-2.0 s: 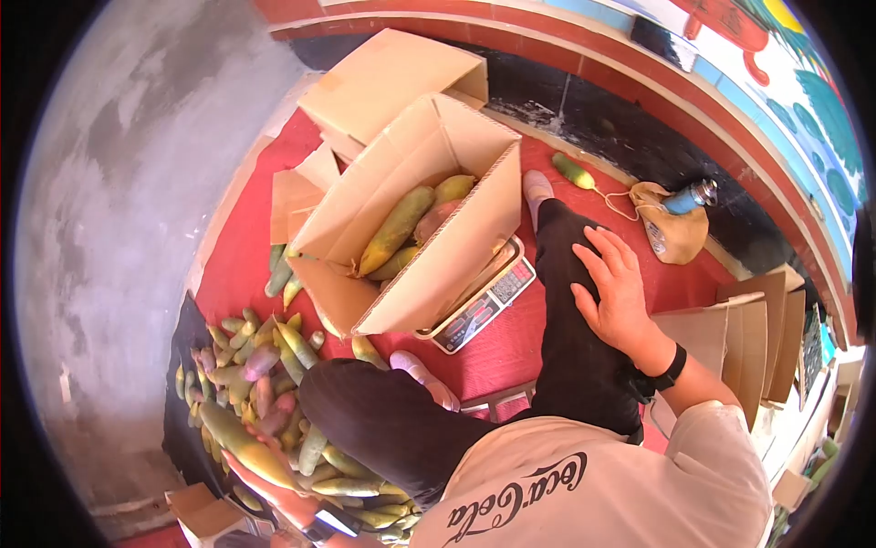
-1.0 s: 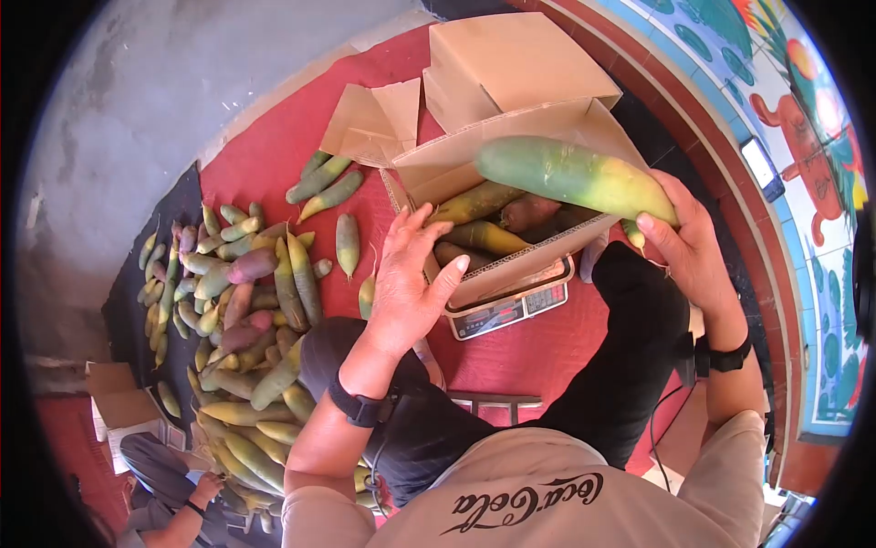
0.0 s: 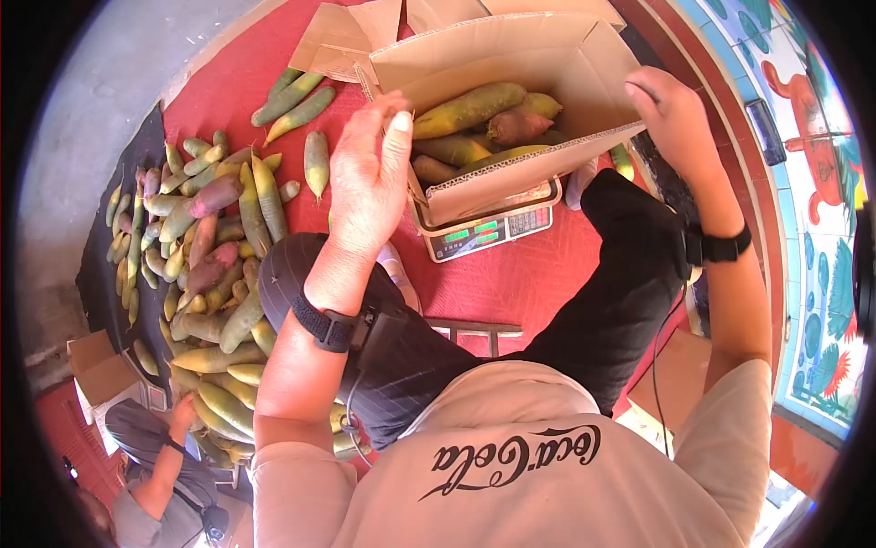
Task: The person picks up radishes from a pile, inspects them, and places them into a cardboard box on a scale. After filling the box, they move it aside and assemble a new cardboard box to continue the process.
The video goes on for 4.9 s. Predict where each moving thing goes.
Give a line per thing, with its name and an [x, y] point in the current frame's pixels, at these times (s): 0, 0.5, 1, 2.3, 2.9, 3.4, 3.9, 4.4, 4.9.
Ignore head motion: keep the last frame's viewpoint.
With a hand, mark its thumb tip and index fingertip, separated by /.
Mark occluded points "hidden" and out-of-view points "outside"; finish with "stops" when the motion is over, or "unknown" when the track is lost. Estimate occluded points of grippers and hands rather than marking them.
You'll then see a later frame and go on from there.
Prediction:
yellowish green radish: hidden hidden hidden [220, 381] [220, 381] [207, 356] [142, 268] [583, 122] hidden
left hand: [407, 120]/[398, 104] [387, 108]/[370, 88] [205, 175]/[205, 159] [242, 310]/[249, 318] [248, 345]/[224, 350] [236, 348]/[215, 356] [99, 251]/[87, 216] [545, 39]/outside [241, 214]/[249, 188]
right hand: [633, 93]/[633, 90] [664, 190]/[666, 190] [670, 193]/[670, 192] [662, 195]/[664, 191] [662, 196]/[664, 193] [660, 196]/[662, 194] [668, 204]/[670, 201] [681, 215]/[682, 214] [677, 213]/[678, 212]

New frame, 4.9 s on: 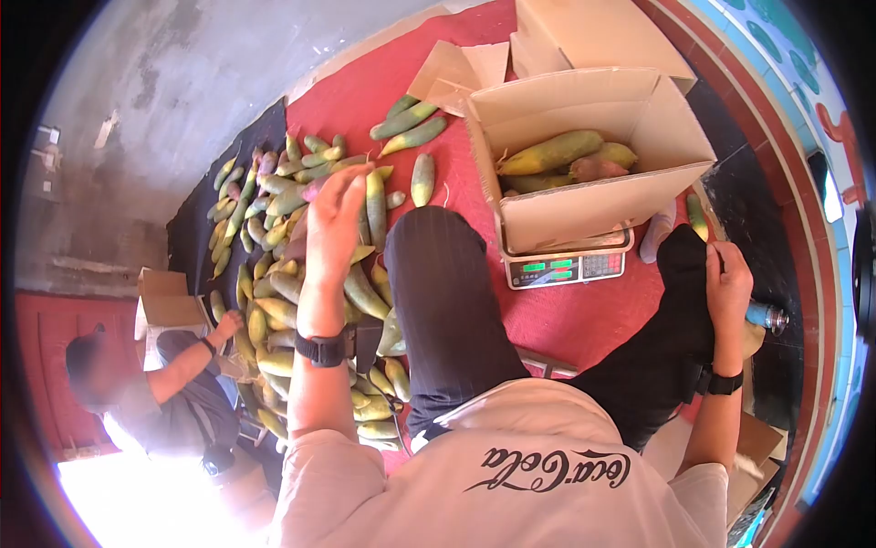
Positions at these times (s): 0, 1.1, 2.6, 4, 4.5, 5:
empty cardboard box: hidden hidden [761, 505] [758, 446] [746, 449] [729, 475]
empty cardboard box: hidden hidden [733, 475] [696, 432] [698, 424] [696, 430]
left hand: [361, 182]/[370, 169] [404, 343]/[384, 330] [381, 233]/[379, 213] [454, 240]/[434, 210] [439, 246]/[417, 216] [439, 246]/[417, 218]

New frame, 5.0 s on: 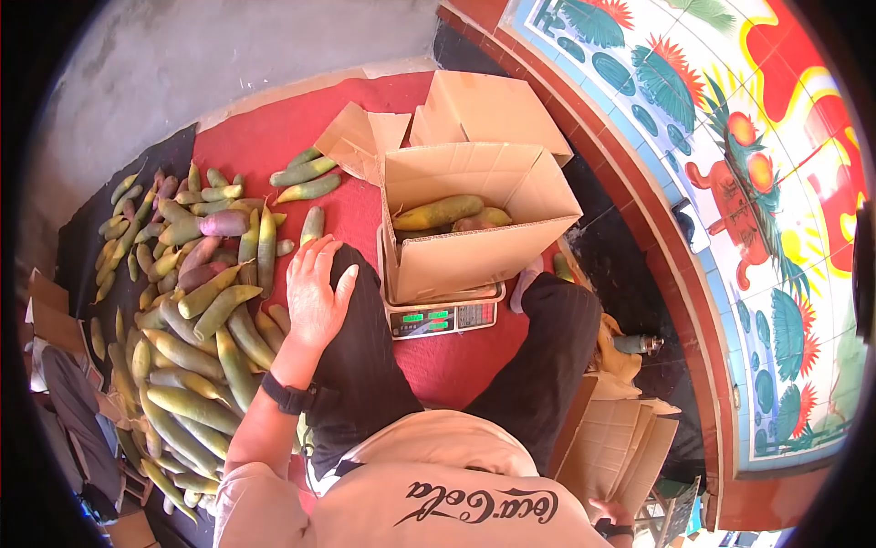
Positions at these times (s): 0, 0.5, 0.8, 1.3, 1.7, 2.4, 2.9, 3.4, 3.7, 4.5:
empty cardboard box: [646, 459] [648, 447] [645, 449] [643, 451] [678, 436] [749, 145] outside [535, 41] [533, 46] [544, 60]
empty cardboard box: [595, 441] [601, 435] [598, 438] [598, 437] [613, 426] [656, 137] [513, 50] [484, 102] [485, 99] [506, 117]
right hand: [591, 497]/[597, 505] [625, 461]/[622, 461] [615, 476]/[620, 475] [604, 454]/[609, 451] [640, 445]/[645, 442] [770, 191]/[775, 184] [576, 16]/[574, 3] [547, 89]/[531, 68] [543, 103]/[533, 71] [611, 311]/[612, 299]

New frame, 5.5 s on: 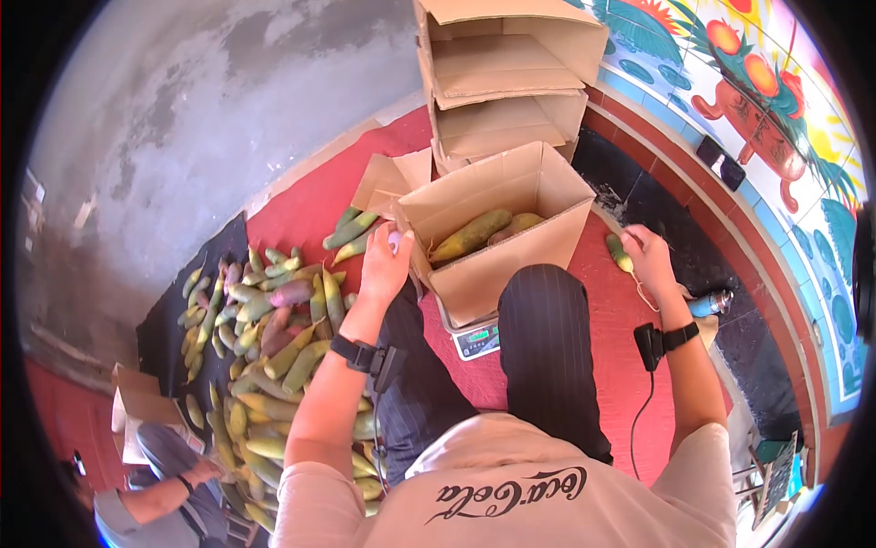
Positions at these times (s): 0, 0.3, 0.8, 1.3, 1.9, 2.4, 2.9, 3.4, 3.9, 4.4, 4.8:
open cardboard box of radishes: [493, 230] [491, 230] [501, 226] [625, 264] [679, 427] [682, 422] [682, 422] [681, 421] [706, 466] hidden hidden
empty cardboard box: [506, 48] [506, 48] [506, 48] [506, 48] [506, 48] [506, 48] [506, 48] [506, 48] [506, 48] [506, 48] [488, 35]
left hand: [410, 236]/[393, 224] [415, 239]/[394, 233] [424, 242]/[426, 250] [559, 228]/[550, 232] [667, 364]/[657, 370] [519, 240]/[498, 245] [401, 301]/[387, 283] [407, 298]/[396, 282] [407, 300]/[393, 285] [411, 299]/[394, 285] [399, 295]/[380, 284]
right hand: [626, 236]/[626, 233] [586, 182]/[592, 179] [594, 192]/[593, 192] [710, 299]/[714, 303] [729, 452]/[731, 457] [747, 332]/[743, 329] [629, 336]/[629, 339] [617, 395]/[617, 395] [655, 441]/[656, 441] [604, 132]/[605, 122] [501, 21]/[498, 7]

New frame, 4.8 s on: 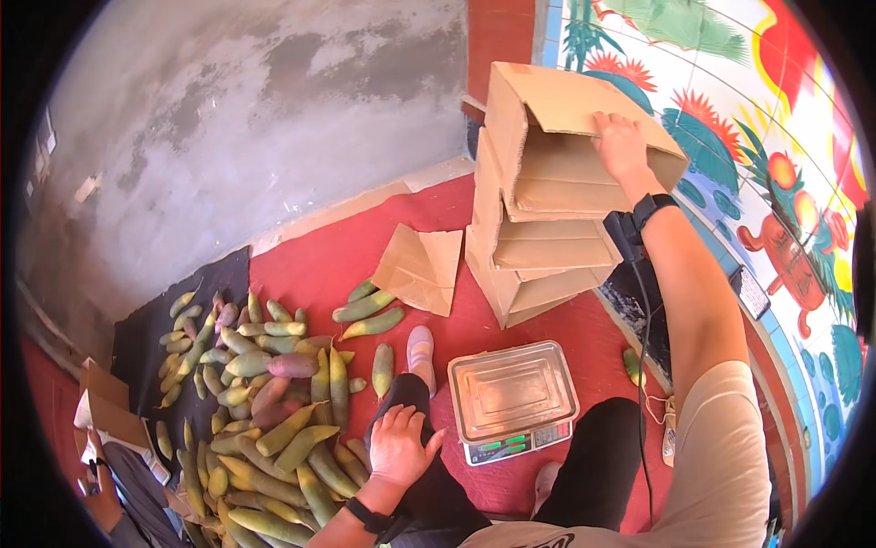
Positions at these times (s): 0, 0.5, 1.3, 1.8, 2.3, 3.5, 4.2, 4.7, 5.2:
empty cardboard box: [578, 144] [632, 154] [589, 355] [559, 369] [537, 360] stops
left hand: [443, 433]/[421, 416] [429, 431]/[412, 419] [435, 435]/[417, 423] [428, 433]/[410, 422] [424, 433]/[407, 421] [433, 437]/[415, 429] [426, 444]/[405, 429] [415, 442]/[396, 428] [350, 465]/[340, 460]
right hand: [602, 136]/[602, 118] [710, 131]/[713, 118] [656, 298]/[655, 277] [550, 328]/[544, 312] [519, 331]/[508, 311] [549, 421]/[547, 414] [596, 424]/[590, 402] [604, 422]/[603, 403] [624, 422]/[622, 405]

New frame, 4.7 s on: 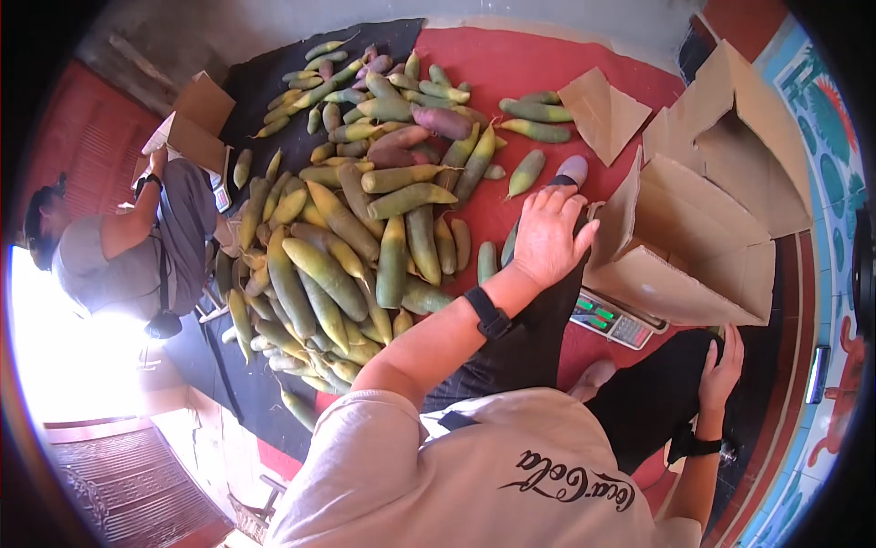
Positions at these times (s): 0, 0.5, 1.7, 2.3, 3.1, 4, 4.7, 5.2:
long green radish with yellow tip: [391, 260] [391, 260] [405, 260] [460, 246] [725, 287] [661, 243] [665, 259] hidden
left hand: [594, 226]/[583, 201] [476, 228]/[465, 220] [425, 291]/[420, 299] [430, 300]/[450, 293] [649, 286]/[653, 252] [626, 295]/[657, 254] [622, 290]/[660, 247] [371, 223]/[358, 194]
right hand: [718, 343]/[731, 323] [726, 358]/[735, 342] [725, 357]/[733, 343] [729, 351]/[742, 331] [745, 343]/[778, 311] [685, 260]/[691, 243] [692, 269]/[688, 267] [736, 329]/[744, 306]

